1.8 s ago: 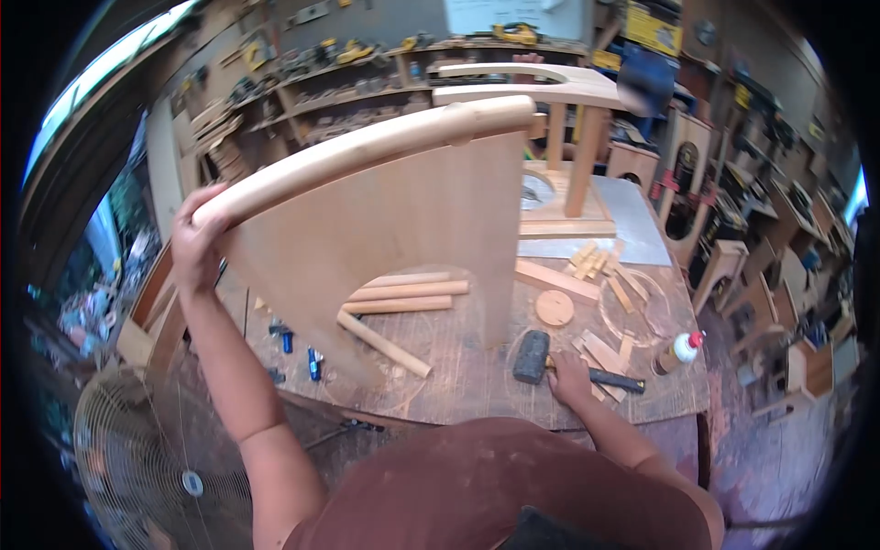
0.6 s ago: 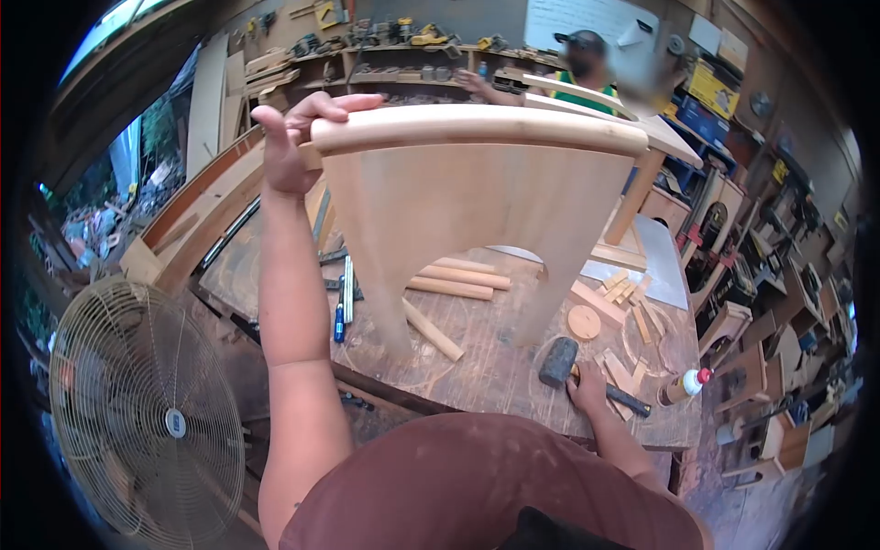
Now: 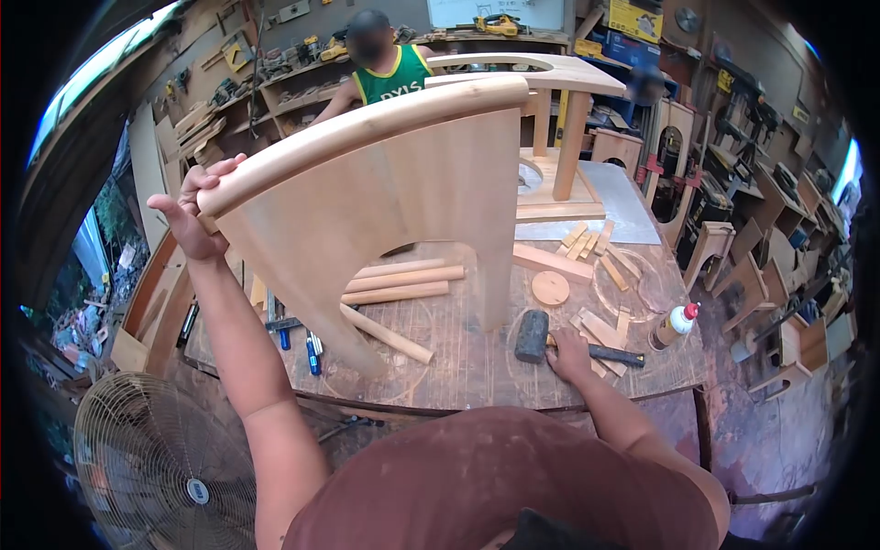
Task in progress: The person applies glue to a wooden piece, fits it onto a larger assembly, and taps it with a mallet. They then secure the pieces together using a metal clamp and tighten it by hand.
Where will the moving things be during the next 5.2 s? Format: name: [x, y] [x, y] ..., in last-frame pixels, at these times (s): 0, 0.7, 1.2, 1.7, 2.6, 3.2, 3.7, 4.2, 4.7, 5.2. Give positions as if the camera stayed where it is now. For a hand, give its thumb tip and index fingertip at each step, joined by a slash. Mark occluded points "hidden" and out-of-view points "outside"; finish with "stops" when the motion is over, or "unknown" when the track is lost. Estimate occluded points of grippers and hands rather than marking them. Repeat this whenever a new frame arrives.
arched wooden panel with rounded top rail: [388, 192] [362, 219] [336, 229] [334, 225] [335, 227] [422, 191] [408, 197] [392, 199] [369, 217] [327, 243]
black rubber mallet: [557, 344] [555, 344] [556, 344] [553, 295] [237, 107] [633, 135] [598, 119] [596, 109] outside [313, 75]
left hand: [149, 204]/[209, 184] [148, 200]/[208, 188] [140, 210]/[204, 188] [205, 223]/[204, 180] [231, 224]/[208, 190] [221, 197]/[217, 181] [212, 197]/[209, 185] [215, 195]/[213, 184] [219, 199]/[212, 186] [216, 224]/[198, 195]
right hand: [548, 351]/[553, 331] [547, 351]/[552, 330] [548, 349]/[550, 331] [545, 310]/[544, 284] [259, 107]/[264, 77] [617, 103]/[621, 126] [588, 100]/[585, 119] [585, 97]/[580, 116] outside [335, 87]/[339, 67]

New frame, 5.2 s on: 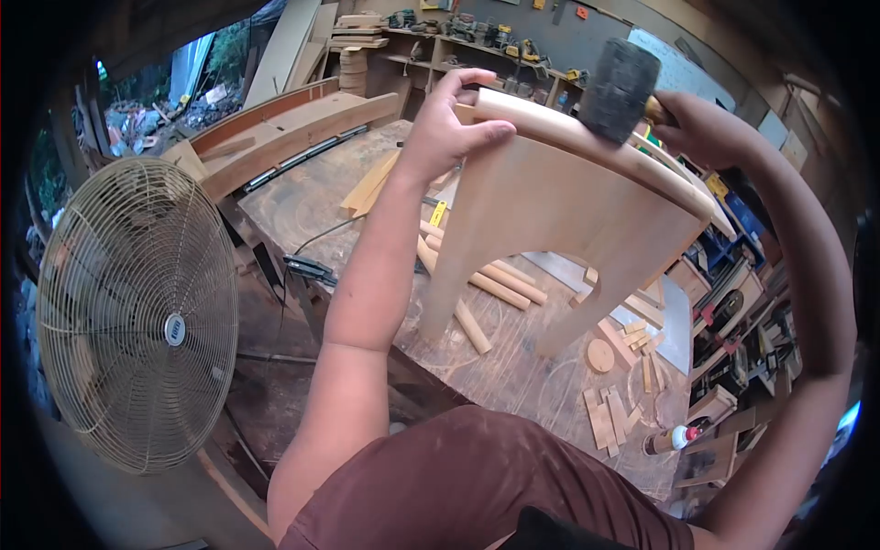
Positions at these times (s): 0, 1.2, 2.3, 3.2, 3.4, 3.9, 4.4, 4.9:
arched wooden panel with rounded top rail: [564, 209] [554, 194] [554, 194] [554, 194] [554, 194] [554, 194] [554, 194] [545, 208]
black rubber mallet: [646, 107] [634, 92] [668, 132] [651, 130] [644, 121] [642, 120] [644, 123] [603, 80]
black power cord with plug: [327, 231] [327, 231] [431, 192] outside outside outside [490, 15] [426, 81]
left hand: [513, 124]/[495, 87] [415, 247]/[424, 249] [503, 129]/[505, 139] outside outside outside outside [482, 146]/[526, 97]
right hand: [659, 130]/[660, 117] [651, 115]/[641, 87] [639, 150]/[655, 159] [628, 150]/[630, 156] [619, 139]/[623, 147] [612, 137]/[619, 145] [616, 138]/[634, 145] [591, 116]/[615, 130]

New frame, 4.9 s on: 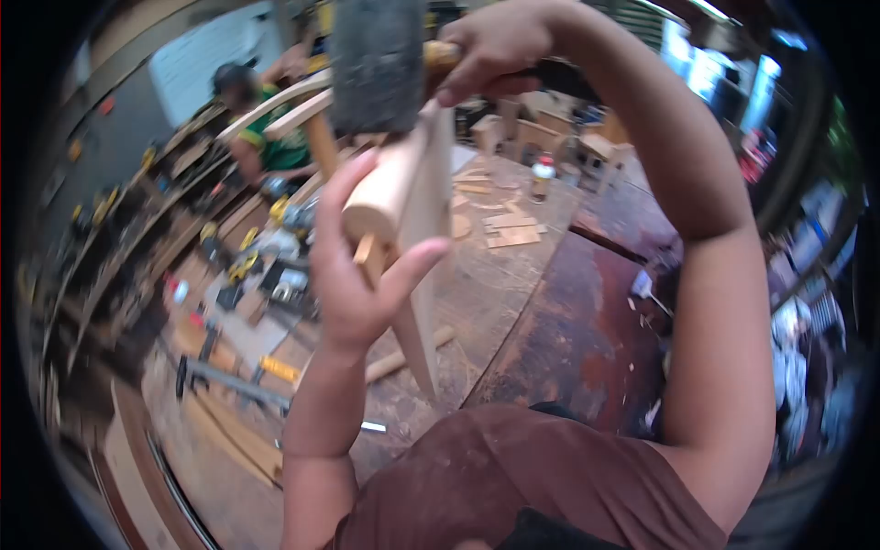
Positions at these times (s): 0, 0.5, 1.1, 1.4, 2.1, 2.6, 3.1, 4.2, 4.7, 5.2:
arched wooden panel with rounded top rail: [419, 220] [429, 206] [424, 210] [433, 203] [413, 197] [408, 192] [407, 175] [448, 138] [426, 167] [401, 206]
black rubber mallet: [406, 58] [434, 1] [393, 85] [400, 89] [571, 294] [526, 290] [501, 261] [493, 253] [494, 248] [494, 244]
black power cord with plug: [141, 324] [264, 460] stops
left hand: [442, 246]/[367, 157] [437, 234]/[395, 209] [435, 233]/[365, 203] [430, 235]/[346, 197] [406, 185]/[378, 146] [441, 164]/[401, 143] [438, 163]/[395, 135] [448, 112]/[416, 99] unknown
right hand: [445, 104]/[481, 96] [465, 30]/[473, 26] [464, 118]/[481, 94] [479, 132]/[490, 107] [576, 300]/[577, 297] [534, 295]/[539, 291] [506, 264]/[504, 253] [497, 248]/[492, 241] unknown

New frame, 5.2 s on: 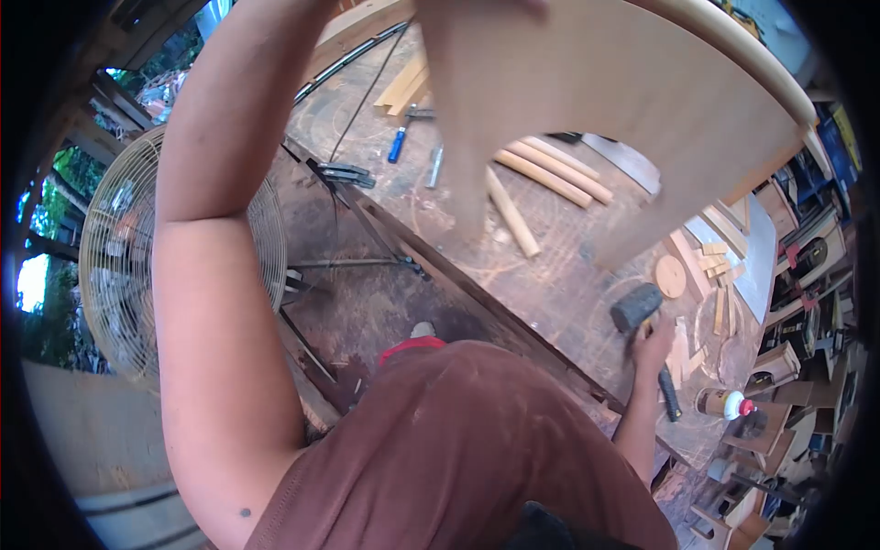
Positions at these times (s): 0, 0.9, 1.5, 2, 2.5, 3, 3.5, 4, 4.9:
arched wooden panel with rounded top rail: [598, 82] [490, 38] [639, 88] [663, 109] [700, 136] [682, 105] [644, 117] [648, 133] [620, 117]
left hand: [541, 4]/outside outside [597, 9]/outside [654, 17]/outside [755, 81]/[723, 27] [838, 149]/[799, 94] [738, 15]/outside [741, 46]/[691, 11] [726, 31]/outside
right hand: [641, 320]/[655, 307] [526, 343]/[545, 334] [608, 366]/[619, 354] [609, 377]/[612, 373] [648, 432]/[649, 431] [696, 440]/[692, 442] [717, 449]/[713, 449] [711, 393]/[706, 394] [691, 399]/[692, 391]

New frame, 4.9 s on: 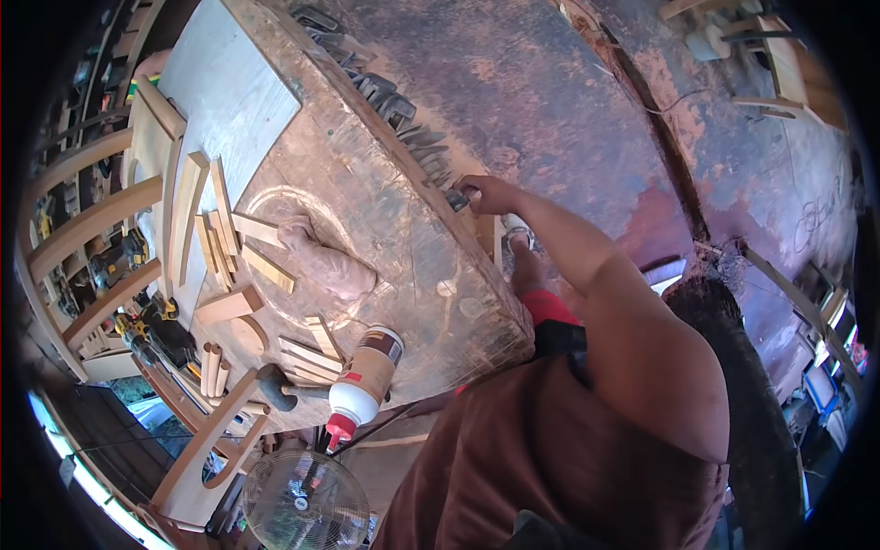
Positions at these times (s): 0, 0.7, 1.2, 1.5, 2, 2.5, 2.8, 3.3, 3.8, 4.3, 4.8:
arched wooden panel with rounded top rail: [193, 474] [188, 481] [202, 525] [196, 508] [210, 525] [204, 519] stops
metal bar clamp with yellow handle: [458, 198] [500, 189] outside outside outside [222, 540] [208, 526] [200, 517] [214, 524] stops
left hand: [144, 496]/[148, 496] [148, 507]/[143, 499] [178, 539]/[166, 530] [177, 537]/[166, 520] outside/[173, 537] [183, 544]/[174, 533] stops
right hand: [469, 202]/[460, 189] [514, 188]/[509, 181] unknown

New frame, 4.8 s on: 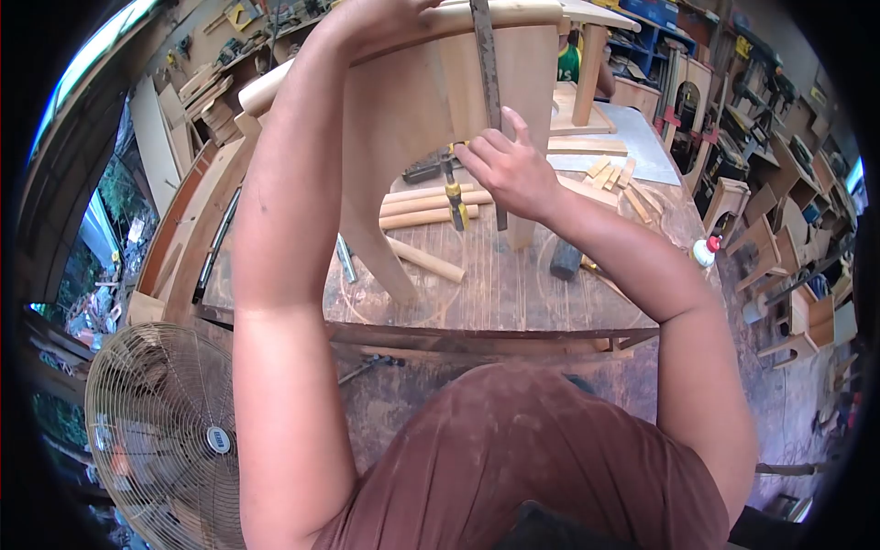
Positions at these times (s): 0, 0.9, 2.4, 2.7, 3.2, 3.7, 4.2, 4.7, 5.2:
left hand: outside [445, 10]/[425, 11] [458, 10]/[439, 11] [441, 3]/[442, 5] [443, 3]/[441, 9] [450, 7]/[444, 8] [450, 3]/[444, 16] outside/[438, 13] outside
right hand: [482, 164]/[465, 146] [470, 162]/[453, 147] [452, 199]/[448, 186] [455, 196]/[454, 186] [473, 190]/[453, 214] [459, 194]/[448, 187] [454, 199]/[451, 189] [433, 193]/[452, 182] [443, 193]/[441, 186]

